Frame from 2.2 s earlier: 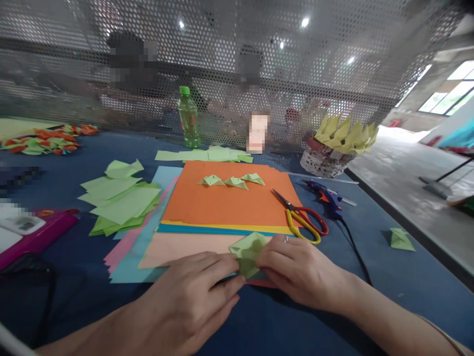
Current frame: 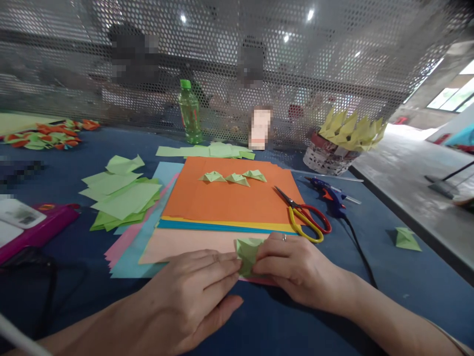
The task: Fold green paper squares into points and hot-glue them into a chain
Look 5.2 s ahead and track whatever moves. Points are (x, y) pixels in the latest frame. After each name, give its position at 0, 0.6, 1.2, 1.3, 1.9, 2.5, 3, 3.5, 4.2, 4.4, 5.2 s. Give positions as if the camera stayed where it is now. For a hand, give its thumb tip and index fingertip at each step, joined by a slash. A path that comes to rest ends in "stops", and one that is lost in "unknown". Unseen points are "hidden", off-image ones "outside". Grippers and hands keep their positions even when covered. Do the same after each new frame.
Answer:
left hand: (237, 292)/(248, 278) (245, 295)/(251, 284) (252, 308)/(253, 284) (253, 305)/(252, 284) (249, 309)/(248, 284) (245, 306)/(252, 281) (242, 292)/(255, 260) (245, 296)/(256, 266) (243, 298)/(256, 265) (243, 304)/(260, 273) (249, 299)/(256, 274)
right hand: (263, 268)/(254, 280) (263, 272)/(257, 276) (272, 281)/(257, 284) (269, 278)/(258, 285) (285, 269)/(267, 272) (278, 264)/(272, 271) (273, 267)/(264, 273) (265, 255)/(262, 260) (265, 253)/(264, 258) (266, 254)/(264, 258) (269, 254)/(264, 253)

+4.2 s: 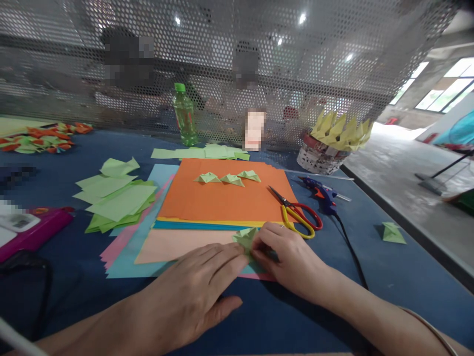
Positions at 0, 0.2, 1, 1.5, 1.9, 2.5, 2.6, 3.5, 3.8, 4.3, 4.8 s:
left hand: (237, 292)/(249, 260) (238, 299)/(254, 268) (242, 293)/(250, 270) (243, 297)/(248, 269) (249, 296)/(248, 268) (244, 295)/(249, 261) (245, 296)/(253, 259) (245, 291)/(248, 267) (243, 292)/(246, 269) (243, 301)/(249, 259) (251, 312)/(251, 265)
right hand: (259, 249)/(258, 255) (259, 251)/(258, 255) (263, 251)/(257, 250) (261, 249)/(254, 256) (265, 249)/(255, 260) (269, 249)/(255, 261) (268, 249)/(255, 261) (269, 251)/(258, 261) (271, 251)/(256, 262) (271, 251)/(258, 264) (274, 260)/(265, 271)

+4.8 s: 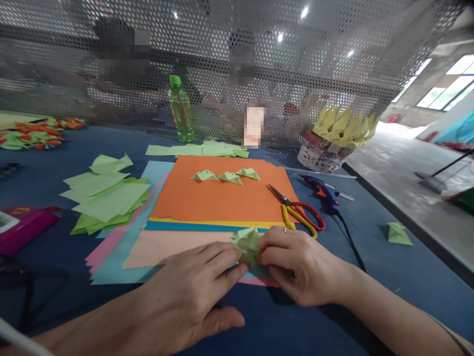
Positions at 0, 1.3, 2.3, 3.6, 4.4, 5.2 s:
left hand: (248, 324)/(249, 270) (243, 313)/(242, 276) (246, 303)/(254, 274) (249, 312)/(253, 282) (241, 314)/(251, 275) (249, 318)/(257, 276)
right hand: (274, 264)/(264, 276) (276, 245)/(248, 242) (271, 264)/(250, 264) (266, 255)/(260, 269) (274, 253)/(261, 270) (275, 248)/(264, 251)

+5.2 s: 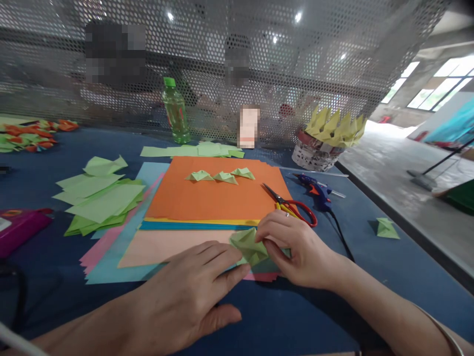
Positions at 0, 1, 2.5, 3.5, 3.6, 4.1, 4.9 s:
folded light green paper: (250, 247) (247, 248) (239, 256) (240, 247) (239, 248) (239, 243) (237, 242)
left hand: (242, 311)/(251, 272) (244, 312)/(244, 281) (217, 246)/(242, 248) (225, 256)/(235, 260) (225, 255)/(234, 260) (231, 250)/(224, 261) (228, 243)/(217, 252)
right hand: (268, 244)/(257, 247) (258, 244)/(262, 233) (258, 248)/(249, 256) (254, 257)/(252, 263) (247, 265)/(251, 263) (248, 250)/(258, 256) (250, 243)/(259, 250)

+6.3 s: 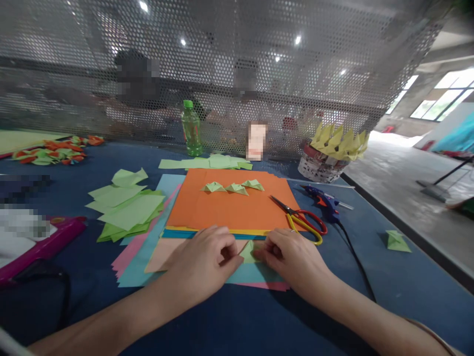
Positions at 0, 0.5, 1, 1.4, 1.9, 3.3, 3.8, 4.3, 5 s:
left hand: (238, 256)/(229, 261) (236, 248)/(240, 248) (241, 266)/(250, 276) (242, 273)/(252, 280) (244, 261)/(258, 260) (238, 255)/(245, 250) (239, 253)/(248, 247) (239, 254)/(246, 248) (237, 255)/(237, 259)
right hand: (261, 252)/(273, 257) (260, 251)/(272, 254) (260, 253)/(274, 255) (272, 251)/(276, 253) (264, 247)/(261, 248) (258, 257)/(254, 250) (262, 257)/(252, 248) (263, 257)/(249, 246) (265, 258)/(256, 257)

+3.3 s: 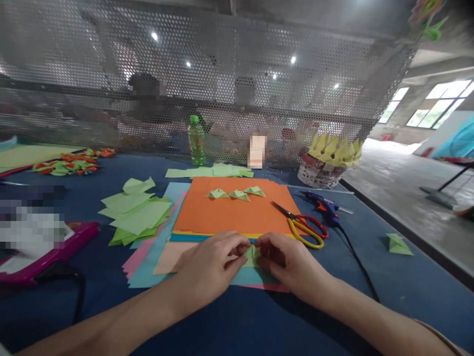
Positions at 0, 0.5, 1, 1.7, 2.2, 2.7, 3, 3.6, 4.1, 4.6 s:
left hand: (242, 258)/(249, 252) (242, 256)/(251, 249) (243, 256)/(250, 251) (241, 257)/(241, 261) (241, 257)/(244, 258) (244, 255)/(244, 258) (243, 254)/(243, 262) (239, 257)/(250, 265) (243, 254)/(249, 262) (243, 251)/(247, 257)
right hand: (262, 260)/(257, 253) (265, 259)/(255, 251) (266, 260)/(252, 249) (268, 261)/(259, 259) (267, 260)/(261, 259) (264, 257)/(259, 259) (264, 258)/(259, 260) (272, 258)/(255, 266) (266, 255)/(255, 261) (263, 252)/(258, 259)

